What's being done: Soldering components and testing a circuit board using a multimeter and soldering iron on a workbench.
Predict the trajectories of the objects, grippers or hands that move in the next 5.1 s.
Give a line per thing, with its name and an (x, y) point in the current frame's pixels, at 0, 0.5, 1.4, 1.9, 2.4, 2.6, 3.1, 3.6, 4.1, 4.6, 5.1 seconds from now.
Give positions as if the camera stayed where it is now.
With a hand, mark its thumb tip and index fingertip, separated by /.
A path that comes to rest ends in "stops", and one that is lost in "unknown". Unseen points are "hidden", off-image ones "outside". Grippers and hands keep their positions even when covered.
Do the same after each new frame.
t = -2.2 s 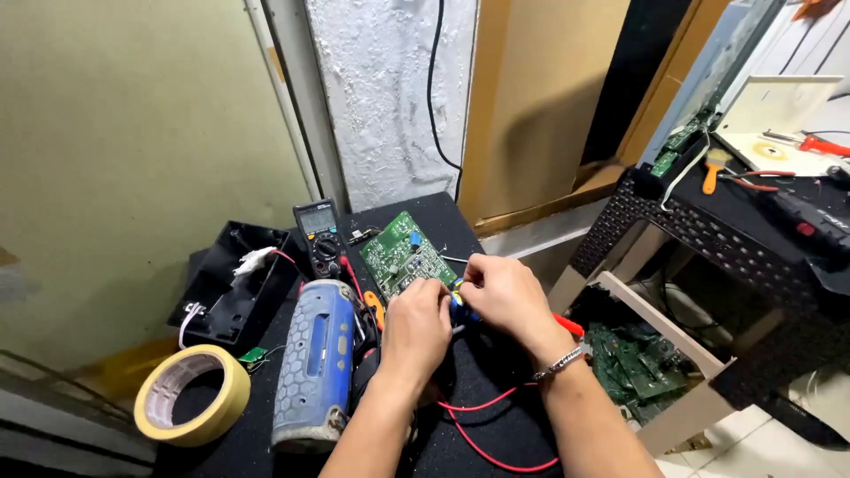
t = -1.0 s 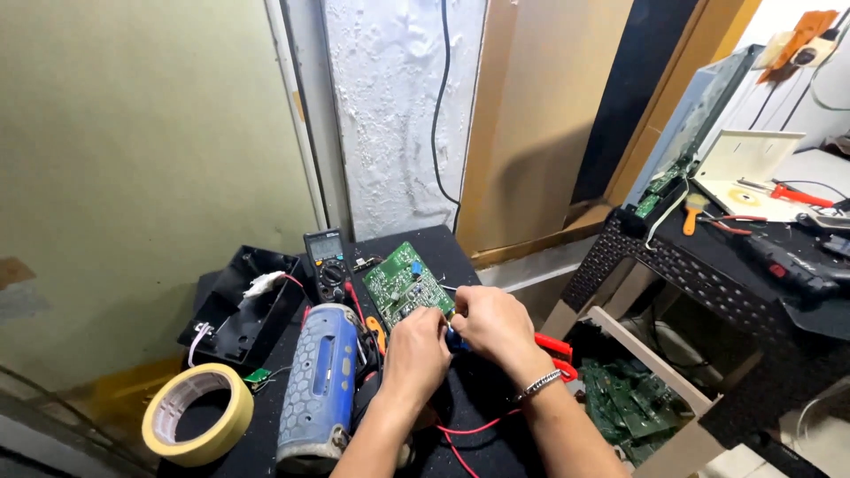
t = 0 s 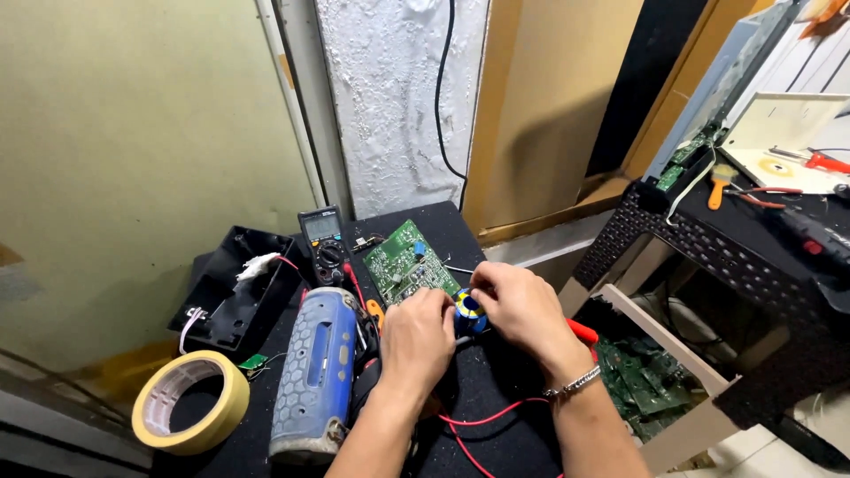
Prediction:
right hand: (479, 293)/(474, 290) (470, 301)/(475, 302) (471, 303)/(474, 302) (466, 300)/(473, 302) (475, 298)/(473, 300) (470, 294)/(474, 296) (471, 298)/(472, 299) (463, 301)/(470, 305) (465, 299)/(470, 303) (478, 300)/(479, 303) (486, 264)/(483, 260)

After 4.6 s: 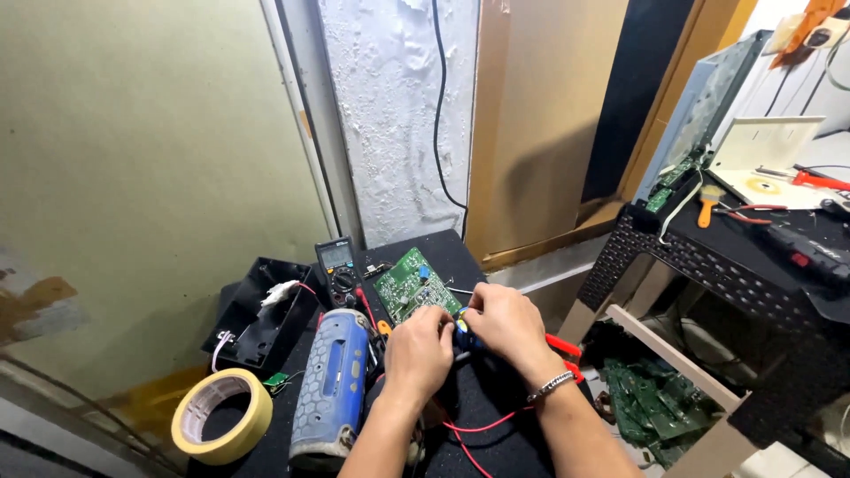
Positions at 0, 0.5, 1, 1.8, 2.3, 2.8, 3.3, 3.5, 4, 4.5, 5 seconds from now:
left hand: (450, 326)/(447, 326) (448, 310)/(451, 309) (443, 302)/(447, 304) (455, 313)/(453, 316) (455, 315)/(451, 317) (453, 325)/(447, 327) (449, 319)/(444, 324) (453, 321)/(446, 325) (453, 327)/(445, 330) (455, 330)/(448, 333) (455, 333)/(450, 337)
right hand: (475, 314)/(477, 317) (480, 280)/(478, 278) (463, 302)/(458, 295) (470, 294)/(483, 278) (483, 297)/(479, 287) (480, 298)/(474, 291) (474, 311)/(470, 307) (474, 316)/(471, 313) stops

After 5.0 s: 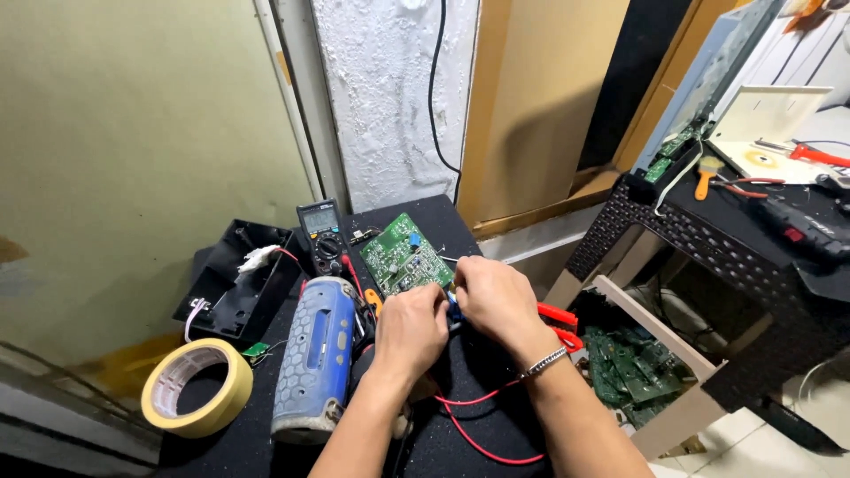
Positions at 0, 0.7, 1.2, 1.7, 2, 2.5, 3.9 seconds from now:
left hand: (446, 305)/(440, 308) (450, 299)/(443, 302) (445, 300)/(443, 305) (442, 302)/(440, 302) (443, 298)/(441, 298) (441, 289)/(439, 288) (432, 286)/(428, 287)
right hand: (462, 285)/(464, 289) (464, 287)/(465, 288) (457, 285)/(462, 291) (458, 287)/(466, 290) (475, 272)/(474, 273) (488, 257)/(492, 241) (456, 262)/(460, 256)

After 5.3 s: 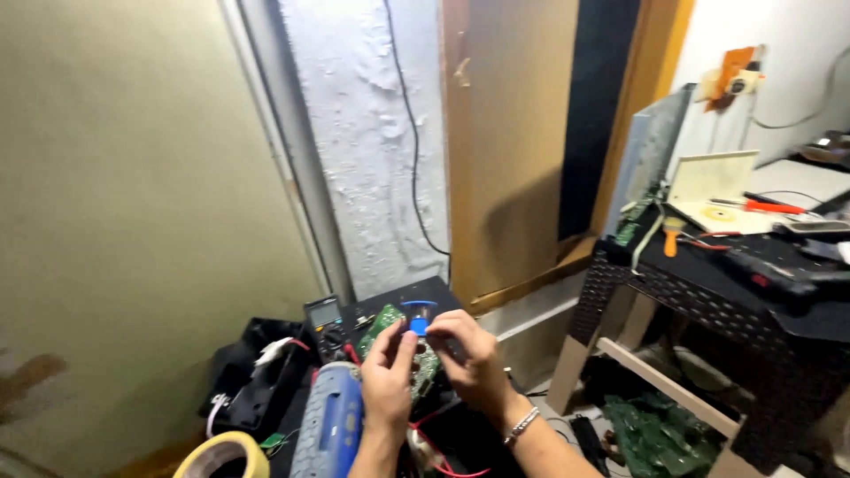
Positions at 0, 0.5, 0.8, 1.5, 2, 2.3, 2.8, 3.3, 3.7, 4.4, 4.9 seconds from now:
blue solder wire spool: (418, 320) (411, 323) (419, 325) (417, 333) (417, 350) (437, 366) (422, 344) (444, 330) (475, 316) (467, 344) (473, 361)
left hand: (411, 336)/(404, 321) (410, 339)/(398, 323) (419, 344)/(407, 327) (411, 346)/(407, 339) (436, 357)/(420, 334) (447, 386)/(441, 343) (441, 357)/(388, 309) (427, 363)/(388, 307) (456, 395)/(435, 359) (421, 354)/(426, 345) (416, 355)/(422, 353)
right hand: (430, 337)/(429, 333) (420, 346)/(418, 335) (425, 340)/(413, 324) (434, 339)/(436, 337) (448, 327)/(447, 330) (471, 324)/(465, 326) (430, 362)/(434, 318) (436, 340)/(447, 308) (469, 313)/(485, 300) (455, 336)/(474, 330) (462, 370)/(481, 346)

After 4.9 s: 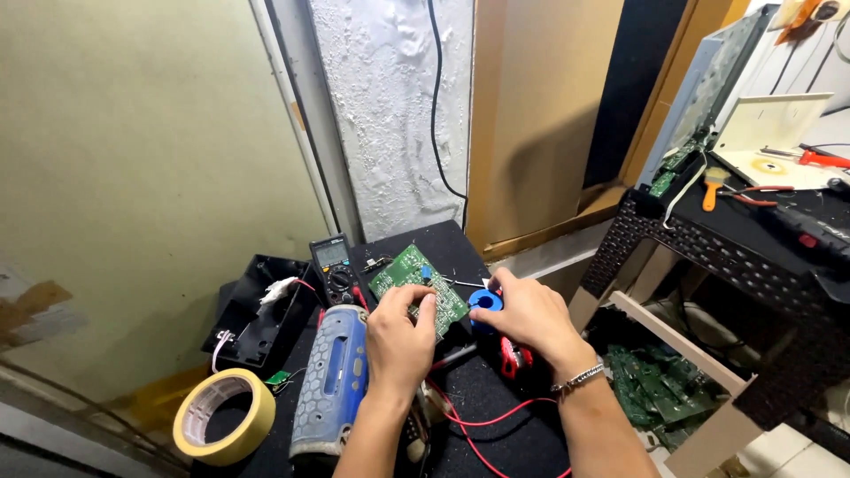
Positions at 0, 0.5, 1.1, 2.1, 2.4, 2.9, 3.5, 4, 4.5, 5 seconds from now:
blue solder wire spool: (485, 307) (478, 316) (466, 321) stops
orange-handled soldering iron: hidden hidden hidden (514, 371) (522, 355) (531, 358) (598, 274) (566, 275) (563, 284) (569, 284)
left hand: (428, 299)/(434, 297) (424, 297)/(428, 294) (427, 303)/(430, 302) (442, 304)/(444, 301) (456, 303)/(458, 301) (457, 305)/(458, 312) (457, 316)/(455, 320) (457, 319)/(454, 321) stops
right hand: (473, 315)/(494, 293) (468, 329)/(485, 303) (476, 325)/(483, 278) (533, 365)/(512, 378) (520, 351)/(501, 357) (540, 351)/(536, 361) (622, 275)/(615, 274) (589, 256)/(573, 268) (582, 263)/(572, 279) (588, 263)/(576, 278)

